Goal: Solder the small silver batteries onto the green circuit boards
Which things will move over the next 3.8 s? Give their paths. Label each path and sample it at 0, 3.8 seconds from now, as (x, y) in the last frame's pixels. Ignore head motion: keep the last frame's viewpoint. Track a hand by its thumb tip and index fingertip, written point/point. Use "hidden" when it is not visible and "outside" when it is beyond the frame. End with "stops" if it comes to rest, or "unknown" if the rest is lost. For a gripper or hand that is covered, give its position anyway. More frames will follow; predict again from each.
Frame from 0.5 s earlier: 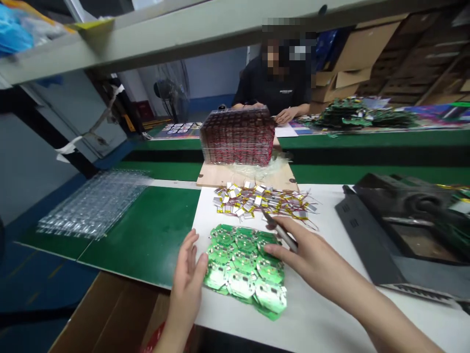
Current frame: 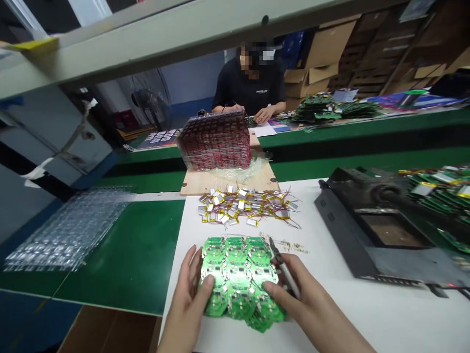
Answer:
right hand: (266, 275)/(269, 266) outside

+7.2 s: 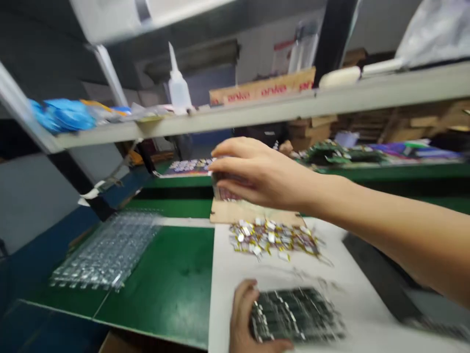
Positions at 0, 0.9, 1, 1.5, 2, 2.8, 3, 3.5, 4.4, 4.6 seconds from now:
stack of green circuit board panels: hidden (305, 311) (305, 308) (300, 304) (302, 317) (311, 337) (312, 337) (312, 323) outside outside
right hand: (219, 179)/(204, 164) (342, 350)/(321, 280) (326, 334)/(319, 278) (320, 330)/(313, 279) outside/(304, 292) outside/(316, 310) outside/(314, 313) outside/(341, 283) outside/(292, 288) outside/(284, 310)

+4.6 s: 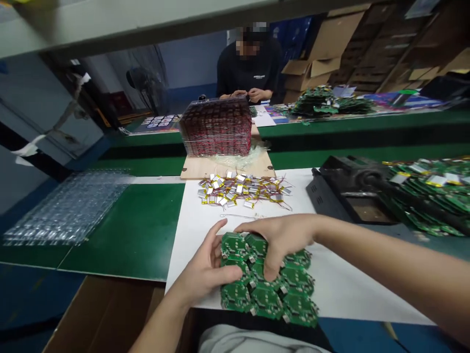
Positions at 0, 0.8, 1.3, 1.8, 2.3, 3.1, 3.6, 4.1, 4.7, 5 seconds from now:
stack of green circuit board panels: (266, 278) (259, 258) (262, 264) (262, 259) stops
black soldering iron: (408, 198) (408, 198) (408, 198) (408, 198) (408, 198) (408, 198) (442, 202) (342, 253) (324, 224) (290, 222)
left hand: (237, 263)/(228, 223) (245, 243)/(227, 226) (247, 245)/(221, 231) (224, 235)/(214, 218) (226, 217)/(232, 216) (225, 219)/(228, 214) (219, 205)/(221, 210) (249, 195)/(251, 200) (243, 190)/(236, 197) (253, 206)/(248, 213)
right hand: (270, 280)/(232, 246) (281, 243)/(283, 225) (285, 252)/(283, 233) (291, 251)/(289, 231) (297, 242)/(273, 222) (344, 217)/(345, 194) (424, 186)/(411, 186) (328, 254)/(321, 242) (295, 221)/(292, 216) (260, 215)/(267, 209)

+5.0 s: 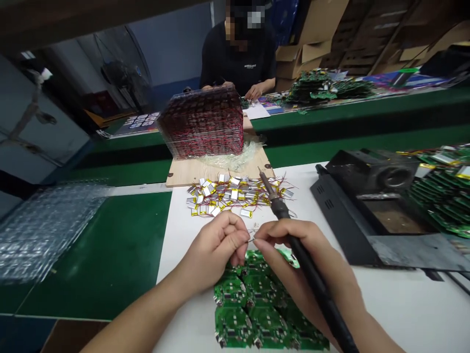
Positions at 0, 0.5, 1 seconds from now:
black soldering iron: (303, 257) (302, 263) (343, 261)
small silver battery with wires: (212, 225) (203, 234) (193, 244)
left hand: (248, 228)/(243, 236) (244, 252)/(244, 250) (214, 244)/(213, 256)
right hand: (259, 239)/(267, 235) (259, 248)/(266, 245) (305, 246)/(301, 228)

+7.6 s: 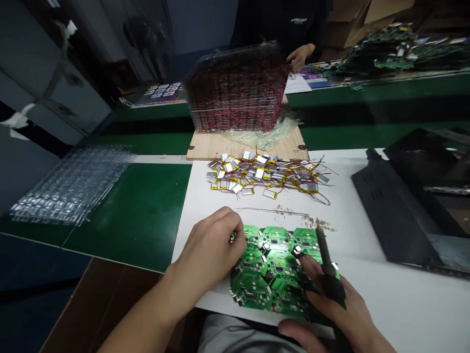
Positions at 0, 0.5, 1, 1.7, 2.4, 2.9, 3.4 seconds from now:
black soldering iron: (332, 286) (327, 284) (336, 277) (354, 263) (358, 266) (359, 273) (355, 281)
small silver battery with wires: hidden hidden (225, 182) (248, 243) (246, 254) (244, 263) (243, 264)
left hand: (234, 232)/(240, 240) (240, 191)/(236, 199) (241, 186)/(240, 188) (275, 245)/(283, 253) (275, 254)/(286, 259) (275, 261)/(284, 269) (271, 266)/(275, 276)

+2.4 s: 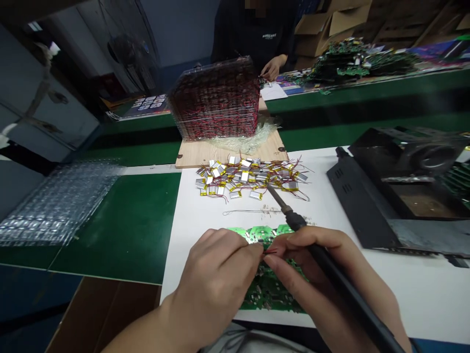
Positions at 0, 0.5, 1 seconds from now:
black soldering iron: (320, 255) (320, 261) (318, 268)
small silver battery with wires: (230, 256) (229, 264) (228, 265)
left hand: (255, 253)/(265, 256) (256, 260)/(264, 266) (253, 265)/(256, 273)
right hand: (274, 256)/(290, 244) (272, 264)/(290, 253) (269, 267)/(284, 260)

